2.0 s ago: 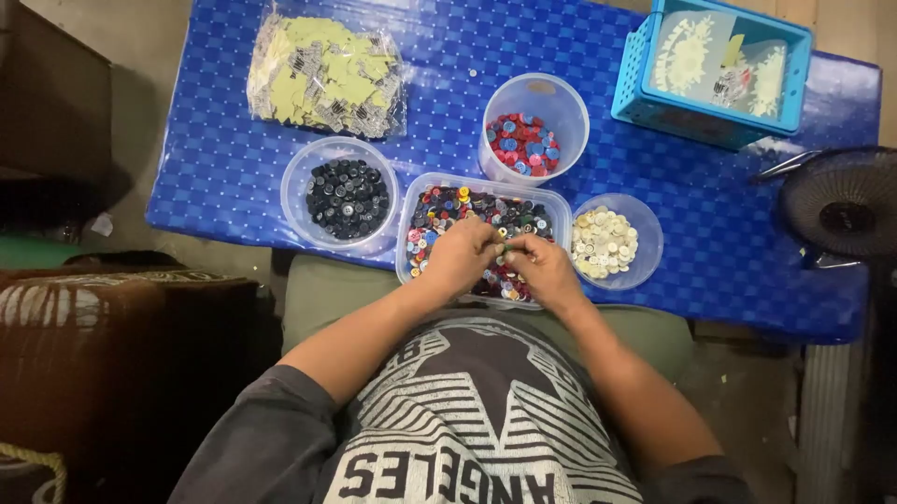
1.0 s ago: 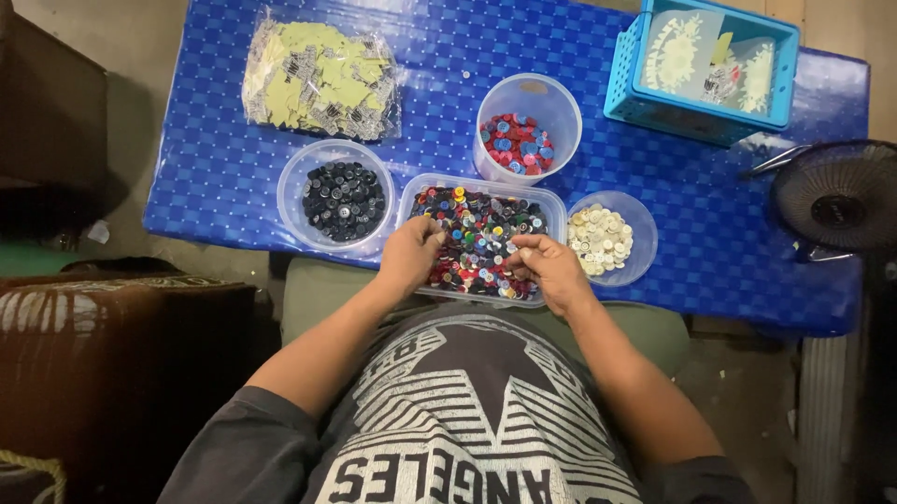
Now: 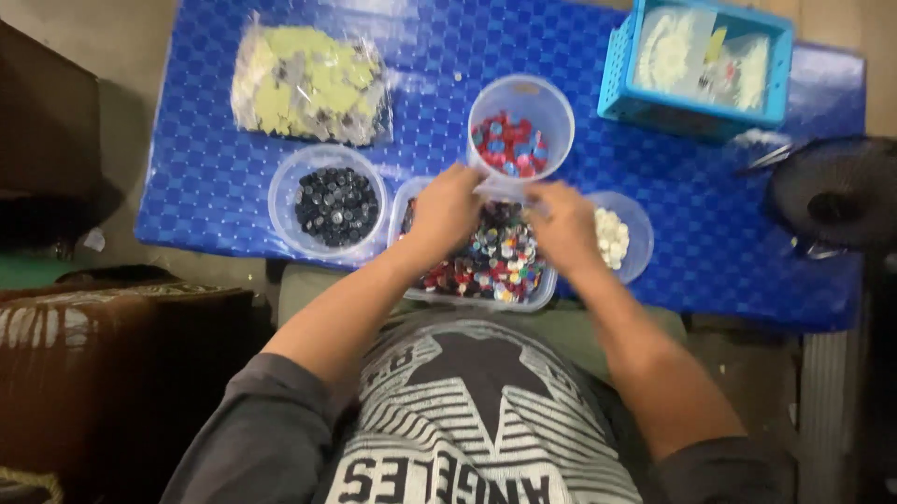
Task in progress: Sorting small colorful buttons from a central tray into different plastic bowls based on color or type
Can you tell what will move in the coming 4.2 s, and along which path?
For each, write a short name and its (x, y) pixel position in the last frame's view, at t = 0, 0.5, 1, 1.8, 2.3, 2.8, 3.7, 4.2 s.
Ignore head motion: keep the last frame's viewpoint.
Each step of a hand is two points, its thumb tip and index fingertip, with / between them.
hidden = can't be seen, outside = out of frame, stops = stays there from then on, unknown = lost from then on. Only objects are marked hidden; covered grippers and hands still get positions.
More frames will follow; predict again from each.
left hand: (480, 201)/(483, 184) (451, 251)/(450, 249) (422, 219)/(451, 230) (441, 245)/(455, 236) (448, 254)/(456, 243) (445, 249)/(451, 240) (382, 225)/(378, 189) (459, 251)/(458, 252)
right hand: (528, 211)/(525, 191) (505, 257)/(504, 252) (516, 251)/(507, 239) (515, 251)/(510, 247) (522, 250)/(517, 238) (513, 256)/(507, 242) (511, 254)/(507, 242) (505, 260)/(506, 252)

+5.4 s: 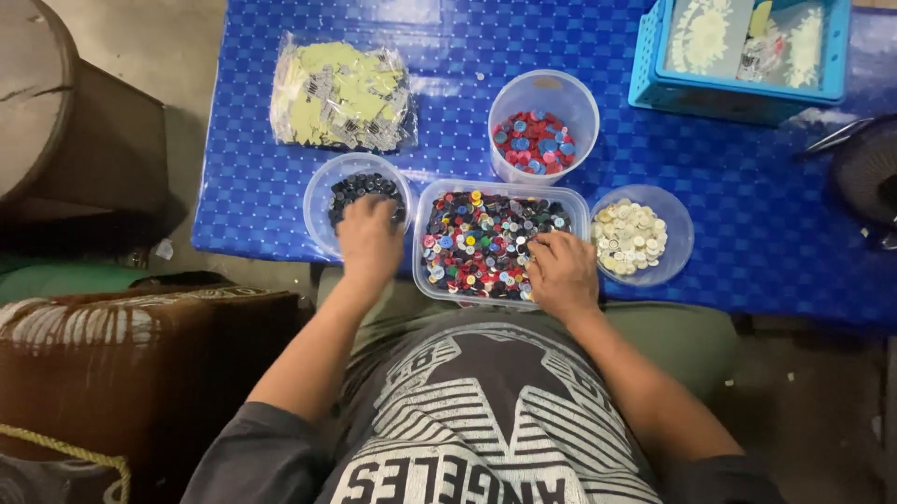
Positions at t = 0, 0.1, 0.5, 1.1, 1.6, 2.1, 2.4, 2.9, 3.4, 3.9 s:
left hand: (400, 228)/(393, 209) (425, 229)/(425, 211) (464, 255)/(461, 220) (466, 247)/(463, 241) stops
right hand: (527, 260)/(531, 246) (525, 259)/(529, 242) (527, 261)/(529, 243) (536, 252)/(539, 255) (557, 245)/(548, 236) (542, 265)/(543, 262) (542, 265)/(538, 262) (542, 244)/(536, 237) (555, 249)/(544, 241) (546, 257)/(536, 249)

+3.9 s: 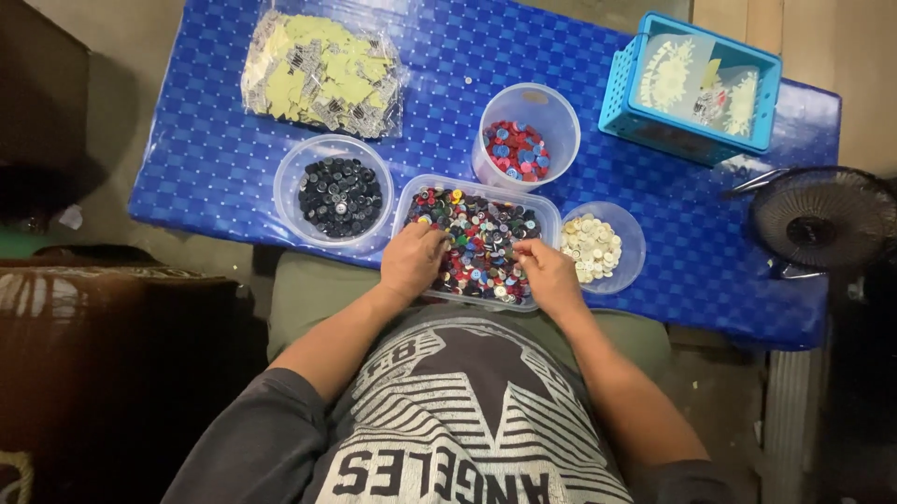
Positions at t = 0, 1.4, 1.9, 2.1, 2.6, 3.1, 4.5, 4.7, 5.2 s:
left hand: (446, 244)/(444, 239) (439, 234)/(437, 233) (387, 193)/(388, 191) (347, 174)/(345, 169) (442, 239)/(441, 236) (481, 230)/(476, 230) (438, 259)/(438, 234) (452, 257)/(448, 234) (462, 236)/(468, 223)
right hand: (522, 257)/(513, 249) (505, 266)/(502, 262) (504, 267)/(501, 262) (505, 266)/(502, 261) (563, 187)/(571, 159) (505, 266)/(503, 257) (492, 271)/(504, 242) (478, 266)/(489, 233) (522, 245)/(519, 219)

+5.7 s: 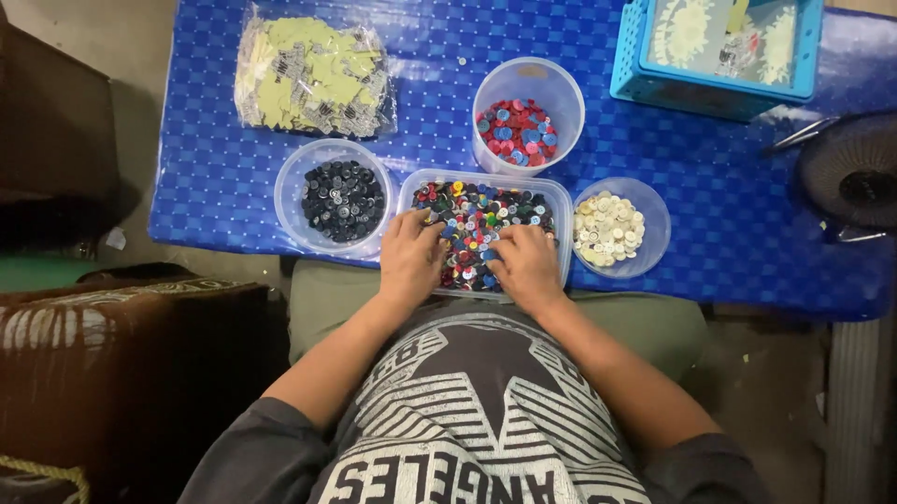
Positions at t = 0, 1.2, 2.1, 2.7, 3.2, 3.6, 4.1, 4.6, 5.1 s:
left hand: (441, 240)/(441, 226) (457, 211)/(448, 207) (478, 180)/(474, 177) (456, 175)/(457, 170) (429, 254)/(425, 249) (431, 254)/(427, 249) (488, 263)/(496, 232) (472, 238)/(449, 226) (473, 239)/(448, 228)
right hand: (484, 258)/(493, 247) (490, 284)/(497, 273) (491, 266)/(500, 263) (498, 259)/(502, 257) (500, 256)/(508, 252) (547, 168)/(548, 158) (557, 228)/(552, 219) (519, 232)/(537, 221) (504, 238)/(523, 223)

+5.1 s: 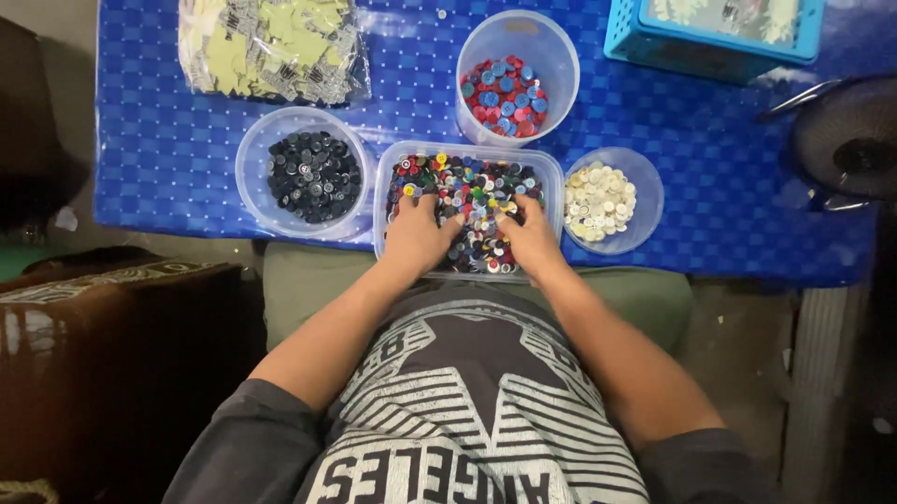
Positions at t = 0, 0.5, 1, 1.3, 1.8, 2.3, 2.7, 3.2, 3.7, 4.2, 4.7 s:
left hand: (462, 218)/(435, 206) (460, 191)/(443, 191) (439, 232)/(434, 212) (421, 220)/(421, 207) (425, 203)/(417, 201) (445, 190)/(437, 188) (444, 189)/(437, 190) (499, 111)/(493, 90) (420, 217)/(419, 216) (428, 223)/(424, 225) (430, 227)/(426, 221)
right hand: (496, 217)/(515, 199) (508, 207)/(516, 202) (516, 267)/(517, 263) (502, 268)/(508, 252) (513, 232)/(507, 218) (523, 246)/(518, 256) (505, 264)/(514, 262) (507, 273)/(498, 262) (522, 241)/(516, 218) (544, 162)/(535, 151) (521, 207)/(507, 199)

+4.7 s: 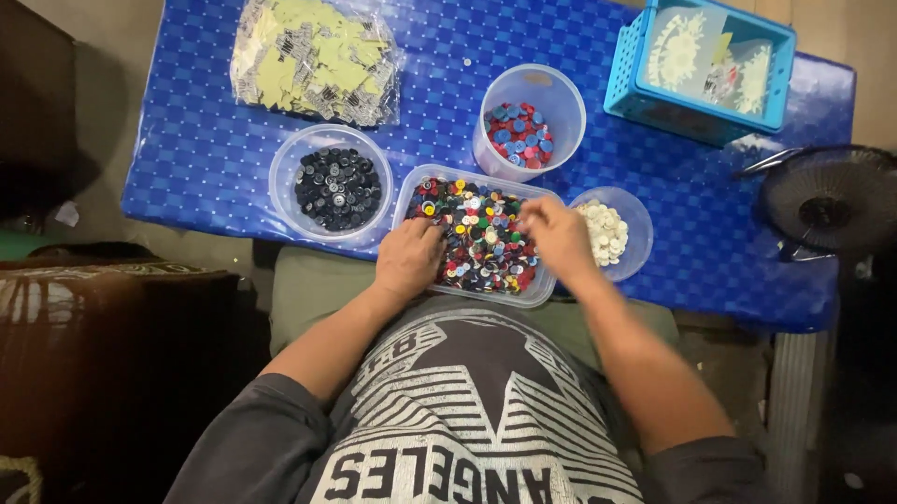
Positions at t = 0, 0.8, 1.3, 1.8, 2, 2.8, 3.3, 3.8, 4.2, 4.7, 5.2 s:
left hand: (442, 240)/(439, 234) (473, 259)/(474, 233) (436, 237)/(435, 216) (464, 240)/(458, 224) (469, 240)/(461, 225) (399, 211)/(398, 201) (454, 217)/(442, 206) (442, 211)/(442, 206) (441, 218)/(444, 209) (440, 224)/(443, 216) (441, 228)/(443, 219)
right hand: (531, 223)/(518, 215) (497, 242)/(501, 236) (497, 245)/(509, 247) (568, 230)/(568, 237) (605, 239)/(617, 224) (510, 254)/(518, 241) (515, 252)/(523, 234) (515, 245)/(522, 242) (518, 229)/(518, 231) (479, 223)/(480, 226) (439, 175)/(438, 156)

